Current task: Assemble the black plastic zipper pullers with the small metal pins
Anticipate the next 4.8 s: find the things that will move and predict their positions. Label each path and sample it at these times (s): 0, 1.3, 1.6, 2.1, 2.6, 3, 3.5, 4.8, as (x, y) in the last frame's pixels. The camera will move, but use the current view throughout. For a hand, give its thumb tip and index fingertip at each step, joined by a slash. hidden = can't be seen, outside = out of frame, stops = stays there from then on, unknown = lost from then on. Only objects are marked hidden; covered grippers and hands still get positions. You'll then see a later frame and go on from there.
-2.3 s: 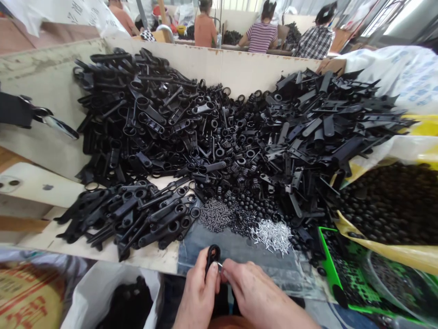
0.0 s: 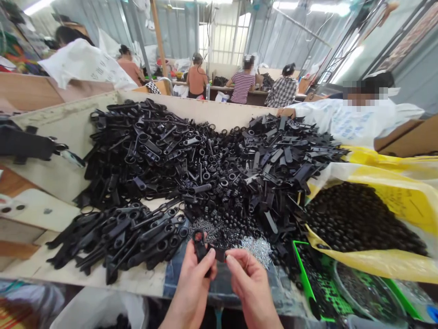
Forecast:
black plastic puller with ring end: (201, 252) (207, 264) (209, 260) (210, 271) (207, 275) hidden hidden hidden
flat black plastic lever piece: (220, 255) (215, 273) (215, 273) hidden hidden hidden hidden hidden
black plastic puller with ring end: (202, 188) (202, 188) (202, 188) (202, 188) (202, 188) (202, 188) (209, 189) (206, 267)
left hand: (217, 245)/(208, 237) (212, 256)/(215, 251) (213, 258)/(216, 250) (209, 275)/(205, 245) (204, 283)/(204, 254) (124, 237)/(126, 220) (144, 239)/(145, 225) (211, 259)/(215, 249)
right hand: (229, 256)/(224, 256) (218, 278)/(213, 272) (219, 279)/(212, 272) (208, 271)/(208, 271) (202, 277)/(205, 283) (214, 201)/(212, 199) (210, 194)/(208, 191) (215, 250)/(208, 246)

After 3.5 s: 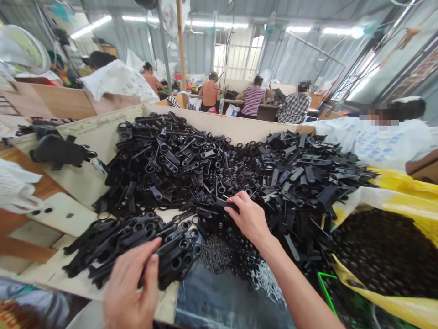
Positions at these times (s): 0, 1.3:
black plastic puller with ring end: (227, 204) (227, 295)
left hand: (163, 255)/(165, 239) (232, 286)/(234, 274)
right hand: (227, 210)/(225, 206) (238, 277)/(228, 270)

